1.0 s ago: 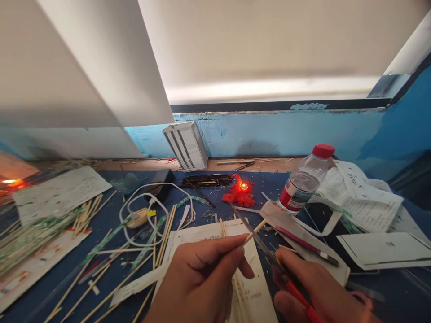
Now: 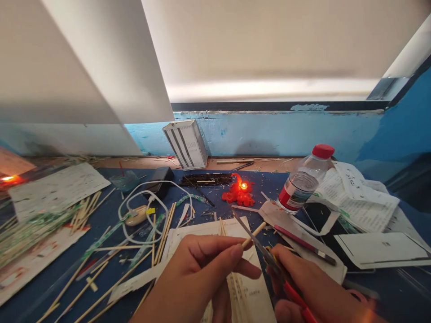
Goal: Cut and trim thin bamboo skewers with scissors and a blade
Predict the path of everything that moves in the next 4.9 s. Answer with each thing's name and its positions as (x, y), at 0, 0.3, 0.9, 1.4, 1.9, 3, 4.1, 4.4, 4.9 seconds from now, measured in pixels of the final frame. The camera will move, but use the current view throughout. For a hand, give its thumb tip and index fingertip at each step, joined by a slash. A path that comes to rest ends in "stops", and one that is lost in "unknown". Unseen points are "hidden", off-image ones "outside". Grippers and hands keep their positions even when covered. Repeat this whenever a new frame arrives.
red and yellow handled scissors: (274, 266) (274, 268) (274, 267) (273, 265) (273, 247) (271, 257) stops
short bamboo stick: (251, 237) (253, 241) (252, 241) (252, 240) (227, 215) (267, 272) (229, 228) (218, 215) (213, 218)
left hand: (245, 245)/(252, 248) (250, 246)/(256, 271) (251, 250)/(258, 260) (250, 249)/(259, 257) (223, 222)/(232, 226) (265, 285)/(271, 302) unknown
right hand: (266, 309)/(274, 283) (266, 306)/(272, 284) (270, 321)/(271, 279) (265, 311)/(267, 276) (280, 280)/(275, 262) (276, 274)/(295, 303) unknown

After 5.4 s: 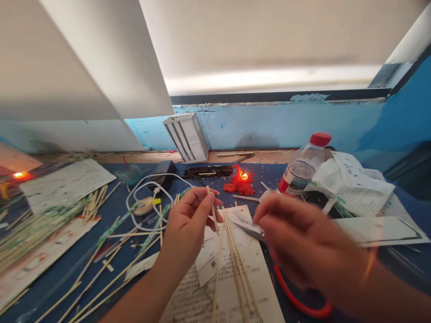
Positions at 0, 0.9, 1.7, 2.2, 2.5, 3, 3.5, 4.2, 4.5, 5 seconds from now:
red and yellow handled scissors: (261, 234) (261, 234) (261, 234) (261, 234) (261, 234) (261, 234) (261, 234) (261, 234) (261, 234) (269, 240)
short bamboo stick: (211, 205) (216, 206) (209, 197) (209, 196) (209, 197) (215, 198) (220, 201) (230, 208) (255, 229) (236, 224)
long bamboo skewer: (241, 267) (234, 246) (243, 240) (242, 238) (242, 237) (241, 242) (241, 244) (244, 267) stops
left hand: (217, 195)/(216, 198) (218, 196)/(218, 199) (210, 191)/(212, 192) (209, 190)/(210, 191) (208, 189)/(210, 190) (225, 202)/(222, 210) (231, 206)/(231, 207) (236, 214)/(239, 214) (252, 238)/(261, 232) (237, 207)/(242, 223)
right hand: (267, 250)/(261, 255) (246, 285)/(250, 294) (269, 285)/(265, 293) (262, 286)/(266, 292) (262, 291)/(266, 290) (250, 289)/(262, 284) (250, 288)/(258, 285) (269, 243)/(263, 241) (269, 233)/(261, 223) (287, 254)/(270, 224)

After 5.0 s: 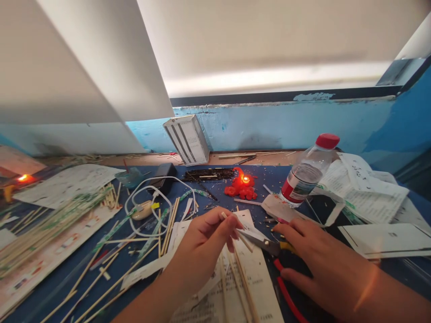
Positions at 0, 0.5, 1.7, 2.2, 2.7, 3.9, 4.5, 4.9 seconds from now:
red and yellow handled scissors: (273, 248) (277, 239) (269, 250) stops
short bamboo stick: (236, 232) (230, 238) (222, 218) (221, 217) (224, 217) hidden hidden hidden
left hand: (238, 214)/(243, 232) (237, 214)/(245, 229) (239, 230)/(247, 248) (239, 229)/(242, 252) (242, 230)/(242, 255) unknown
right hand: (292, 263)/(274, 230) (288, 261)/(278, 237) (281, 289)/(259, 231) unknown

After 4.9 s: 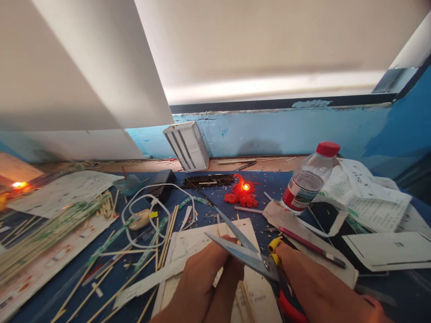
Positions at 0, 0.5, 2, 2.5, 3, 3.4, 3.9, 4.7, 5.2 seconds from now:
red and yellow handled scissors: (271, 266) (271, 265) (317, 224) (276, 261) (273, 263) (273, 262) (272, 263) (269, 266) (268, 267)
short bamboo stick: hidden hidden (273, 279) (237, 238) (242, 248) (242, 259) (244, 264) (241, 277) (242, 281)
right hand: (279, 309)/(268, 264) (273, 315)/(272, 272) (290, 265)/(283, 260) (273, 308)/(276, 288) (267, 296)/(279, 291) (268, 305)/(271, 286) (266, 299)/(275, 290) (262, 312)/(275, 287) (265, 307)/(272, 287)

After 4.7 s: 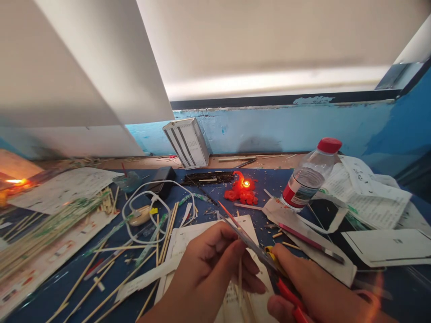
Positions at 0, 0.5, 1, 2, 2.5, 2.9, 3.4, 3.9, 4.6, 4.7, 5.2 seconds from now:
red and yellow handled scissors: (268, 261) (267, 262) (268, 266) (268, 262) (276, 254) (266, 253) stops
short bamboo stick: (240, 272) (242, 276) (241, 277) (249, 285) (235, 251) (234, 246) (253, 255) (330, 239) (336, 257) (331, 256) (329, 255)
left hand: (244, 239)/(252, 253) (249, 243)/(255, 254) (252, 244)/(256, 258) (258, 255)/(264, 280) (232, 223)/(239, 227) (231, 219)/(234, 223) (249, 230)/(249, 236) outside/(303, 283) outside/(330, 269) outside/(328, 269) outside/(325, 269)
right hand: (262, 305)/(274, 282) (264, 301)/(272, 282) (258, 299)/(268, 285) (256, 292)/(276, 293) (265, 265)/(288, 279) (270, 273)/(286, 282) (267, 275)/(257, 262) (338, 245)/(325, 252) (362, 269)/(366, 288) (360, 271)/(362, 290) (356, 273)/(351, 283)

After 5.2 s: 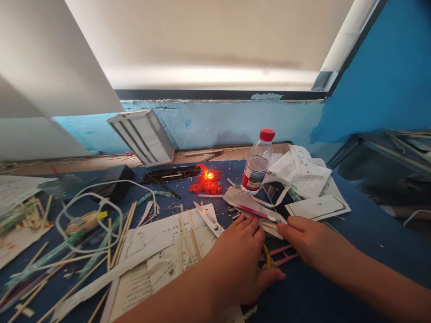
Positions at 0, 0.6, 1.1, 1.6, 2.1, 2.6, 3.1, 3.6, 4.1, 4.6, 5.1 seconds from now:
short bamboo stick: (273, 225) hidden hidden (274, 223) (288, 224) (287, 230) (288, 236) (279, 223) hidden hidden hidden
left hand: (291, 279)/(269, 236) (289, 280)/(267, 233) (288, 279)/(269, 232) (283, 264)/(268, 236) (264, 234)/(267, 242) (271, 241)/(278, 249) (276, 249)/(285, 237) (282, 262)/(280, 237) (282, 263)/(280, 238) (283, 266)/(281, 241) (283, 264)/(278, 238)
right hand: (289, 234)/(286, 243) (297, 235)/(292, 244) (296, 234)/(287, 241) (283, 220)/(294, 239) (290, 228)/(280, 225) (285, 221)/(276, 229) (284, 223)/(275, 231) (290, 230)/(286, 238) (287, 231)/(278, 237) (286, 235)/(277, 241) (283, 236)/(276, 243)

